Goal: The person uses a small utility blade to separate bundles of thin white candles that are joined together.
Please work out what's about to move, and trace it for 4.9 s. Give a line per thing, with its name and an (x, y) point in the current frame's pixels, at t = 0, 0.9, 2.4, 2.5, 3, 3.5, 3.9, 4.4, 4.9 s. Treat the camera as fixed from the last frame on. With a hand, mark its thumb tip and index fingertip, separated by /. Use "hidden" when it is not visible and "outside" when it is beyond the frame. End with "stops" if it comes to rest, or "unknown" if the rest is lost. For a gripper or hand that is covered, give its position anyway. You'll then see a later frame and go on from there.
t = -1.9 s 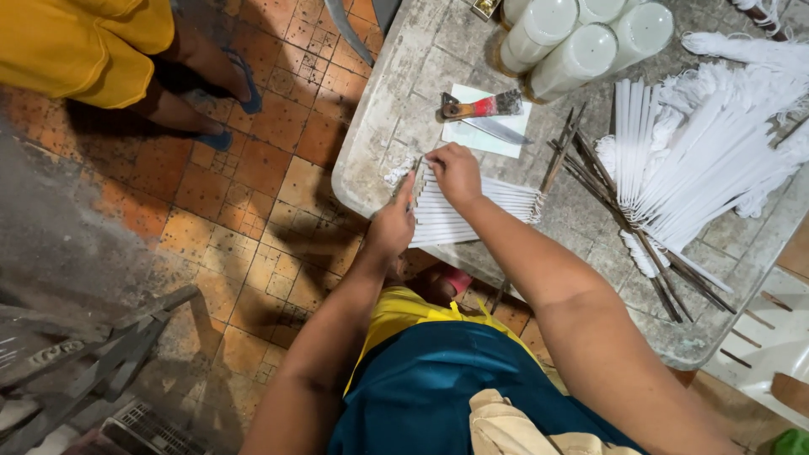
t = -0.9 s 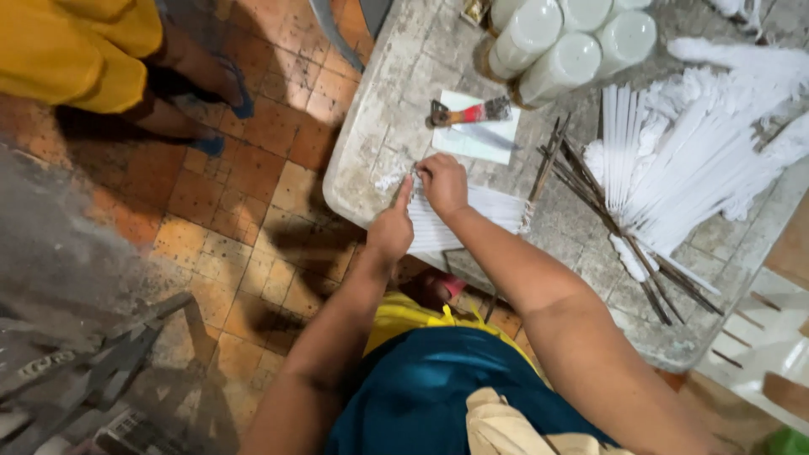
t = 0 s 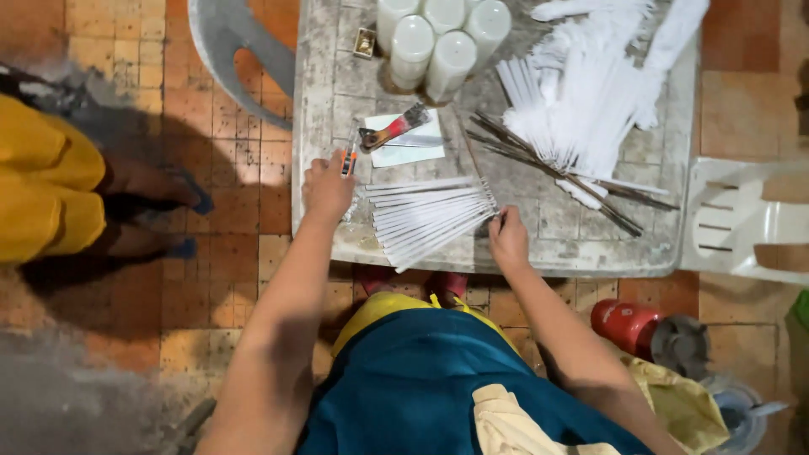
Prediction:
orange utility knife: (349, 159) (342, 184) stops
stick with bundle of thin white candles: (436, 217) (440, 199) (323, 280) (325, 313) (283, 351) (235, 261) (284, 337) (253, 435) (310, 245)
left hand: (354, 177)/(340, 154) (455, 206)/(422, 192) (397, 353)/(315, 323) (386, 364)/(329, 348) outside/(304, 419) outside outside outside (239, 292)/(247, 275)
right hand: (496, 218)/(501, 214) (477, 187)/(471, 173) (122, 410)/(139, 309) outside/(191, 365) (85, 352)/(155, 319) (50, 174)/(97, 188) (213, 375)/(208, 342) (324, 373)/(246, 293) (330, 286)/(333, 261)

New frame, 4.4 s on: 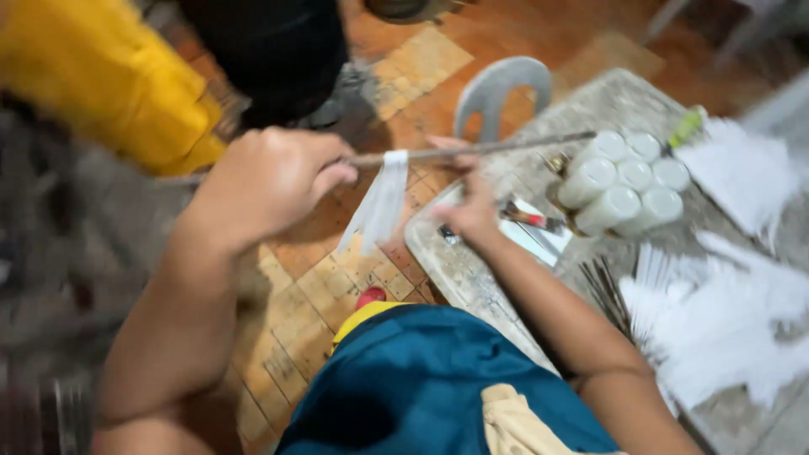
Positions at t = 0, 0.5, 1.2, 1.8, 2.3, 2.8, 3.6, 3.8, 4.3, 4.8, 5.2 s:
stick with bundle of thin white candles: (383, 196) (435, 203) (543, 298) (560, 282) (574, 249) (681, 225) (680, 274) stops
stick with bundle of thin white candles: (689, 322) (689, 322) (689, 322) (698, 342) (772, 348) outside (786, 405) (714, 355) (569, 299) (549, 316) (546, 311)
left hand: (349, 171)/(336, 170) (418, 158)/(427, 157) (579, 281)/(591, 280) (603, 273)/(610, 268) (634, 248)/(636, 240) (724, 211)/(750, 207) (758, 397)/outside (720, 402)/(750, 391) (551, 325)/(558, 317) (531, 306)/(552, 295) (511, 365)/(528, 371)
right hand: (432, 217)/(438, 146) (433, 232)/(448, 221) (622, 390)/(630, 384) (645, 390)/(651, 388) outside outside outside outside/(803, 417) (640, 298)/(635, 289) (595, 354)/(588, 352) (601, 357)/(596, 357)

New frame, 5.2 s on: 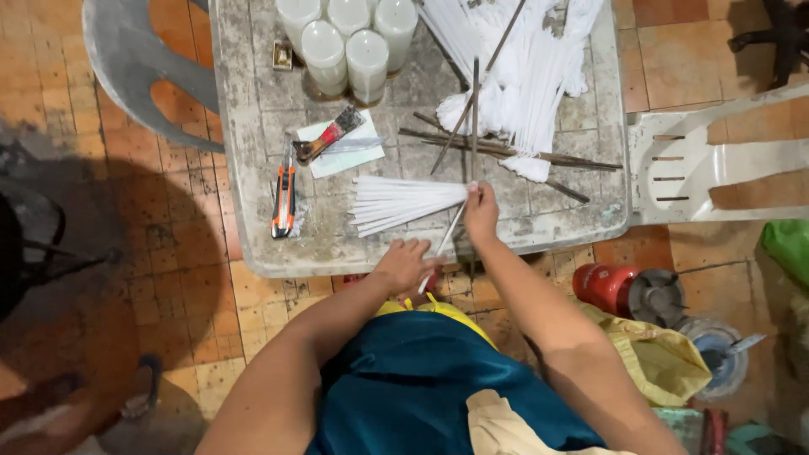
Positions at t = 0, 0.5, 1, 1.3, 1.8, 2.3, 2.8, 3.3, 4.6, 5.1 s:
orange utility knife: (284, 196) (284, 196) (284, 196) (284, 196) (277, 199) (275, 189) (260, 226) (346, 266) (356, 250) (357, 248)
stick with bundle of thin white candles: (412, 202) (403, 222) (398, 205) (414, 194) (410, 188) (404, 182) (398, 184) (398, 180) (401, 181) (404, 185)
left hand: (432, 274)/(445, 262) (470, 275)/(475, 262) (357, 197)/(369, 175) (363, 201)/(349, 196) (302, 225)/(299, 214) (284, 211)/(267, 196) (261, 234)/(252, 217) (358, 278)/(343, 263) (368, 270)/(354, 239) (370, 269)/(356, 237)
right hand: (474, 188)/(472, 189) (417, 220)/(411, 189) (477, 199)/(466, 198) (477, 189)/(477, 189) (458, 208)/(462, 190) (381, 216)/(375, 211) (378, 221)/(369, 212) (369, 223)/(366, 218) stops

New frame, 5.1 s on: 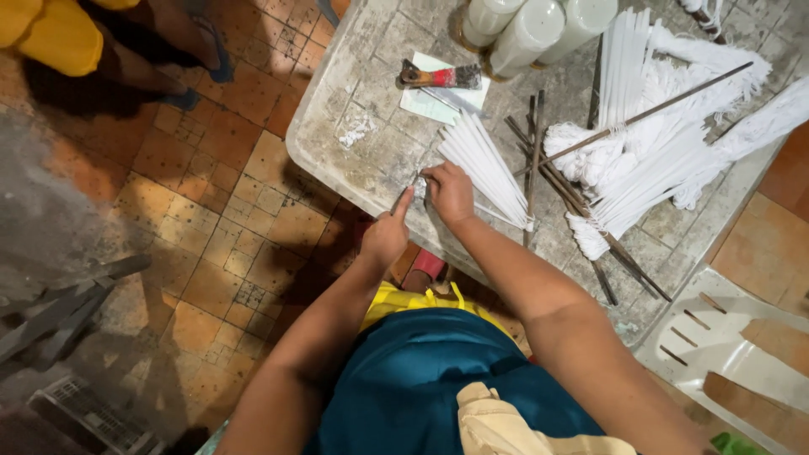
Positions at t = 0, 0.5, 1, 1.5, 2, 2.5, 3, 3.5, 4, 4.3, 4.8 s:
orange utility knife: (407, 197) (382, 184) (405, 187) (410, 186) (413, 186) (414, 187) (382, 180) (406, 176) (412, 175) stops
left hand: (403, 224)/(411, 187) (382, 202)/(389, 165) (399, 208)/(412, 175) (403, 210)/(416, 176) (407, 211)/(418, 176) (408, 211)/(418, 176) (384, 198)/(384, 158) (402, 196)/(416, 163) (406, 195)/(420, 161) (408, 195)/(422, 161) (413, 194)/(425, 159)
right hand: (429, 179)/(423, 175) (448, 174)/(446, 168) (436, 172)/(434, 166) (435, 171)/(432, 164) (434, 171)/(431, 164) (435, 170)/(432, 163) (447, 168)/(446, 163) (440, 162)/(441, 157) stops

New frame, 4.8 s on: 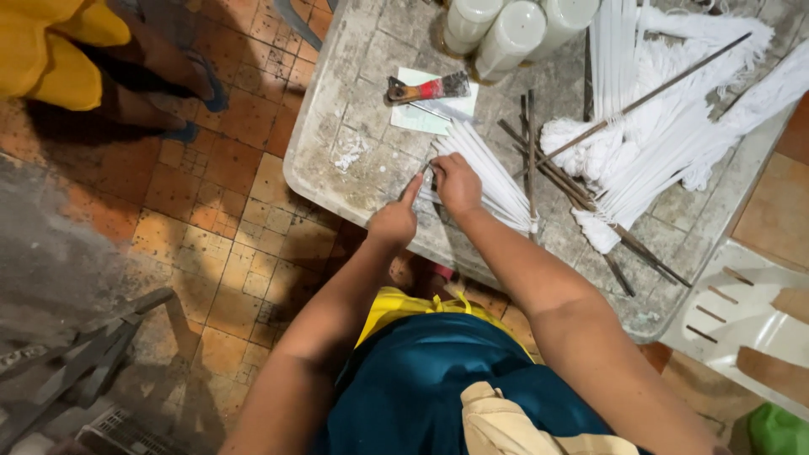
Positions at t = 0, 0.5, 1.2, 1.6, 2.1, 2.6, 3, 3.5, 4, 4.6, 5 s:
orange utility knife: (415, 188) (389, 194) (405, 188) (407, 190) (412, 188) (388, 188) (397, 185) (411, 186) (414, 183) (404, 187) (405, 187)
left hand: (412, 213)/(420, 176) (394, 222)/(395, 183) (403, 215)/(410, 178) (403, 220)/(411, 182) (410, 219)/(418, 181) (394, 213)/(392, 173) (396, 209)/(402, 171) (404, 209)/(415, 173) (409, 207)/(419, 170) (401, 211)/(408, 174) (403, 210)/(411, 174)
right hand: (436, 169)/(433, 164) (447, 179)/(445, 174) (440, 172)/(439, 163) (435, 177)/(432, 168) (434, 175)/(429, 167) (438, 171)/(438, 166) (440, 166)/(439, 158) (434, 168)/(433, 161) (432, 169)/(432, 164) (449, 167)/(450, 160) (440, 169)/(439, 162)

